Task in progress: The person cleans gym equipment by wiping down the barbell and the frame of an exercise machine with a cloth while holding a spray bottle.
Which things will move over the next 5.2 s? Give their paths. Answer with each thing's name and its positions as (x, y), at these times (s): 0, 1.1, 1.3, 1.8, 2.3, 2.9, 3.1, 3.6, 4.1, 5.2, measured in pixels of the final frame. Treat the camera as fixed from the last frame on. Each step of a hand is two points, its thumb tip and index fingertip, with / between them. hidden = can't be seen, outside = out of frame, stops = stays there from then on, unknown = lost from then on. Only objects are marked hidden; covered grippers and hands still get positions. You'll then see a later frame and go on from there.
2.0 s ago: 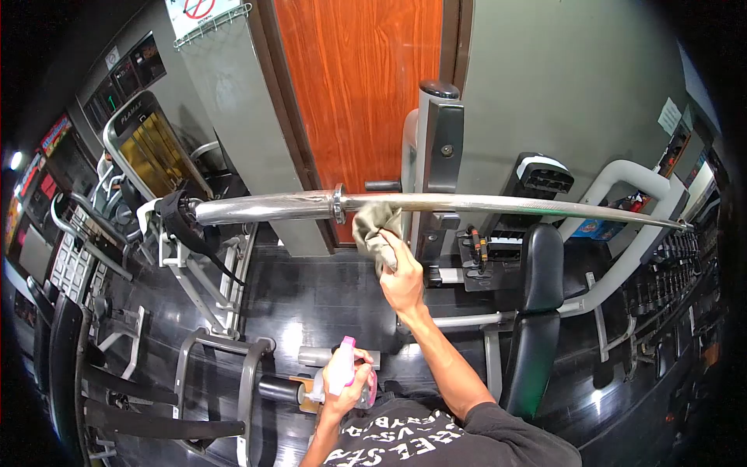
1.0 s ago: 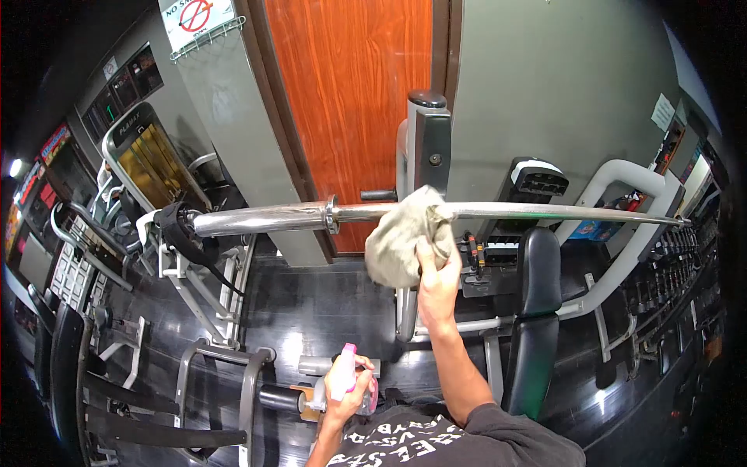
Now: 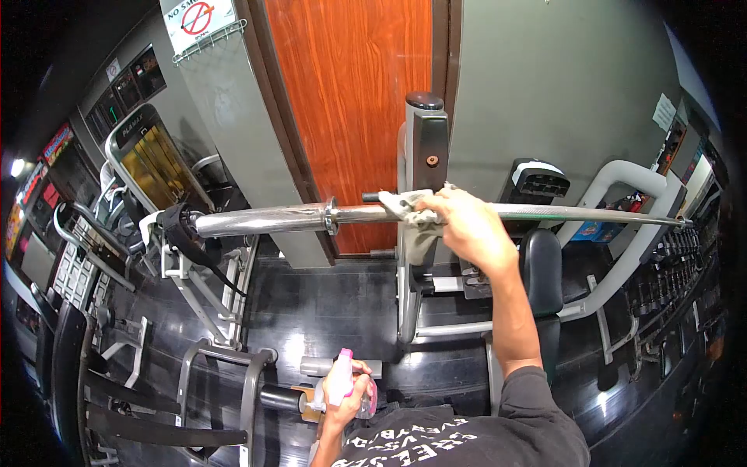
beige cleaning cloth: (417, 217) (444, 190) (411, 215) (417, 211) (450, 120) (483, 137) (431, 29) (418, 113) (468, 272) (439, 274)
pink and clear spray bottle: (349, 384) (366, 378) (366, 377) (345, 368) (362, 361) (375, 361) (384, 361) (376, 363) (388, 362) (376, 338)
left hand: (365, 374)/(359, 363) (384, 371)/(382, 361) (385, 369)/(382, 359) (362, 360)/(358, 349) (383, 355)/(379, 345) (396, 354)/(393, 345) (405, 355)/(404, 346) (396, 359)/(393, 348) (409, 353)/(405, 346) (391, 329)/(386, 319)
right hand: (450, 214)/(427, 201) (455, 209)/(444, 176) (437, 224)/(419, 206) (454, 203)/(434, 185) (470, 149)/(451, 125) (508, 136)/(496, 107) (455, 51)/(442, 30) (445, 120)/(428, 104) (487, 279)/(492, 264) (461, 269)/(451, 254)

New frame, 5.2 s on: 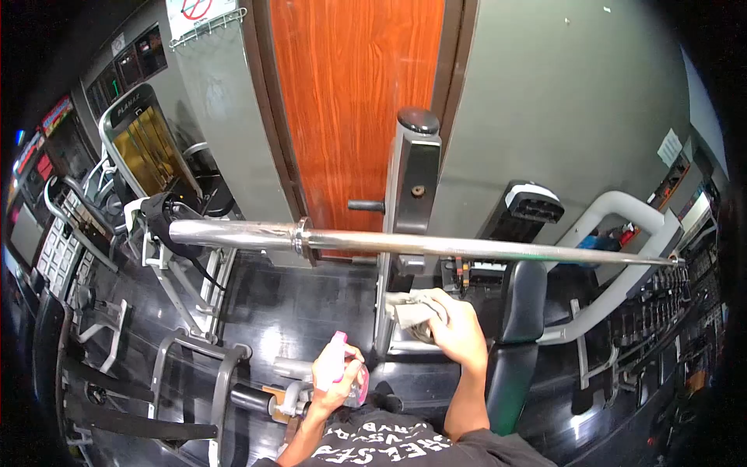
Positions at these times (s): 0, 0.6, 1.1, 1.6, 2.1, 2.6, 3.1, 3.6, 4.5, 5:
beige cleaning cloth: (412, 312) (391, 243) (459, 289) (493, 249) (451, 259) (483, 262) (478, 234) (485, 240) (530, 253) (548, 251)
pink and clear spray bottle: (341, 368) (318, 388) (318, 408) (341, 416) (366, 400) (406, 376) (410, 344) (429, 322) (416, 344) (411, 349)
left hand: (357, 360)/(353, 349) (332, 378)/(327, 369) (333, 399)/(328, 389) (359, 413)/(356, 400) (384, 396)/(383, 385) (425, 371)/(424, 362) (429, 338)/(426, 327) (445, 316)/(441, 306) (428, 331)/(422, 319) (424, 337)/(417, 327)
right hand: (436, 309)/(427, 292) (401, 271)/(390, 247) (486, 282)/(489, 258) (497, 272)/(494, 258) (453, 290)/(458, 262) (516, 270)/(515, 232) (478, 254)/(482, 219) (502, 268)/(500, 230) (536, 275)/(549, 266) (542, 261)/(558, 242)

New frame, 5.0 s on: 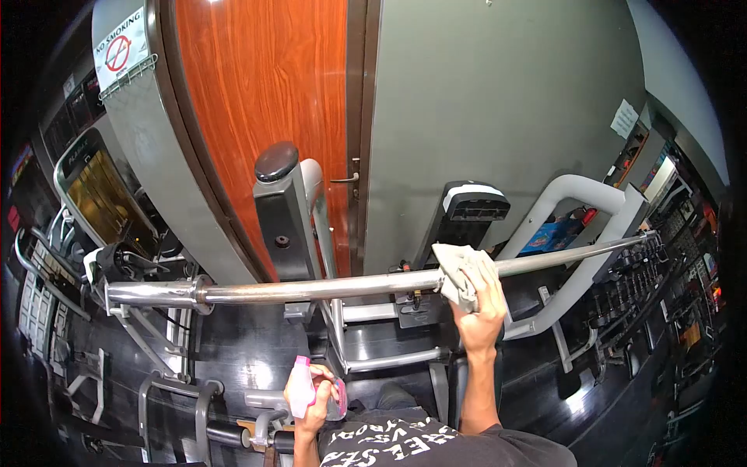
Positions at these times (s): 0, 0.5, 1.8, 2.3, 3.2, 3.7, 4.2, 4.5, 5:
beige cleaning cloth: (459, 276) (412, 293) (350, 316) (463, 294) (395, 288) (424, 273) (365, 280) (352, 318) (388, 307)
pink and clear spray bottle: (315, 392) hidden (312, 405) (317, 405) (303, 403) (313, 393) (298, 398) (309, 397) (326, 393)
right hand: (454, 287)/(470, 264) (405, 308)/(417, 292) (338, 327)/(346, 311) (455, 309)/(466, 298) (408, 299)/(426, 271) (431, 298)/(435, 259) (371, 306)/(363, 279) (384, 334)/(374, 304) (388, 336)/(387, 316)

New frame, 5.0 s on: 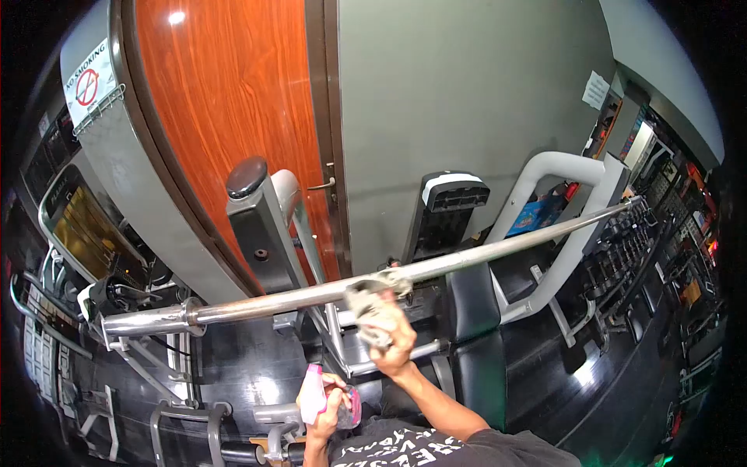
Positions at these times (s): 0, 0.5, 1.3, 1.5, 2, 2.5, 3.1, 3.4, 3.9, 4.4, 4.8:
beige cleaning cloth: (375, 306) (447, 294) (458, 282) (404, 270) (373, 328) (330, 284) (399, 305) (334, 329) (490, 279) (353, 355) (322, 327)
pink and clear spray bottle: (326, 399) (319, 406) (315, 408) (312, 411) (317, 413) (328, 417) (335, 424) (333, 440) (383, 434) (399, 428) (332, 422)
left hand: (339, 387)/(330, 378) (332, 393)/(324, 384) (323, 395)/(315, 387) (321, 397)/(312, 390) (325, 399)/(317, 391) (340, 403)/(330, 395) (348, 410)/(338, 403) (343, 424)/(332, 418) (392, 418)/(382, 412) (406, 411)/(397, 405) (343, 407)/(332, 400)
right hand: (379, 335)/(374, 315) (444, 295)/(458, 278) (434, 312)/(451, 292) (392, 302)/(386, 272) (394, 326)/(397, 309) (344, 305)/(325, 278) (423, 289)/(409, 285) (353, 306)/(345, 303) (469, 297)/(474, 281) (357, 333)/(346, 325) (345, 299)/(329, 302)

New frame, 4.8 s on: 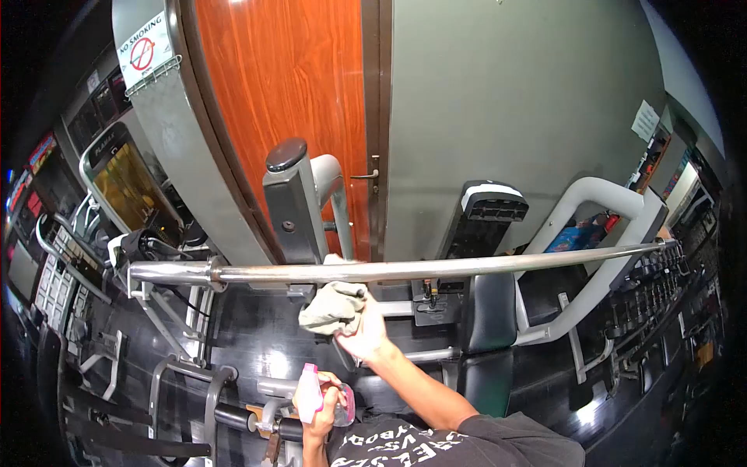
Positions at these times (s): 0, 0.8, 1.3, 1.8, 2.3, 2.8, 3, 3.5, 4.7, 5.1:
beige cleaning cloth: (335, 305) (383, 252) (429, 247) (462, 169) (410, 186) (397, 218) (397, 217) (391, 217) (347, 236) (312, 233)
pink and clear spray bottle: (322, 397) (309, 358) (315, 351) (340, 314) (379, 306) (382, 299) (388, 296) (395, 288) (375, 311) (373, 288)
left hand: (336, 385)/(328, 376) (328, 358)/(327, 345) (336, 351)/(332, 338) (359, 299)/(346, 291) (390, 284)/(374, 286) (396, 271)/(378, 277) (400, 271)/(382, 276) (399, 256)/(388, 266) (392, 281)/(369, 284) (379, 263)/(350, 261)
right hand: (362, 283)/(346, 283) (384, 270)/(384, 251) (460, 244)/(450, 228) (479, 140)/(457, 141) (407, 156)/(390, 168) (394, 195)/(382, 200) (395, 196)/(385, 197) (394, 187)/(375, 193) (347, 244)/(340, 228) (326, 245)/(311, 232)

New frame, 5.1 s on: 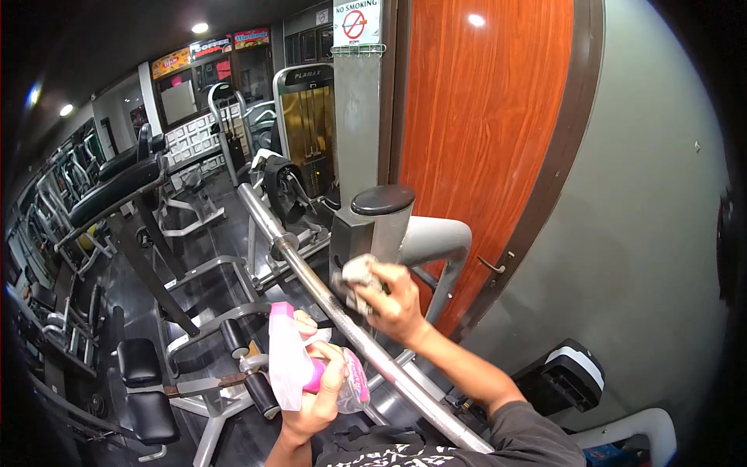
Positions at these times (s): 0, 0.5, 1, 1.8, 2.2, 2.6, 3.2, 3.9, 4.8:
beige cleaning cloth: (360, 283) (412, 244) (375, 312) (389, 299) (393, 224) (425, 261) (380, 305) (376, 304) (379, 328)
pink and clear spray bottle: (313, 368) (342, 345) (345, 327) (353, 323) (355, 321) (352, 322) (360, 323) (347, 334) (354, 330)
left hand: (340, 357)/(323, 334) (374, 336)/(358, 310) (378, 313)/(336, 269) (384, 308)/(353, 269) (389, 308)/(359, 268) (385, 309)/(356, 270) (389, 311)/(356, 269) (370, 323)/(339, 280) (374, 317)/(344, 277)
right hand: (367, 301)/(354, 282) (399, 266)/(414, 232) (383, 324)/(374, 302) (390, 307)/(389, 285) (390, 247)/(399, 219) (409, 272)/(424, 249) (378, 319)/(380, 313) (374, 322)/(369, 313) (378, 343)/(374, 332)

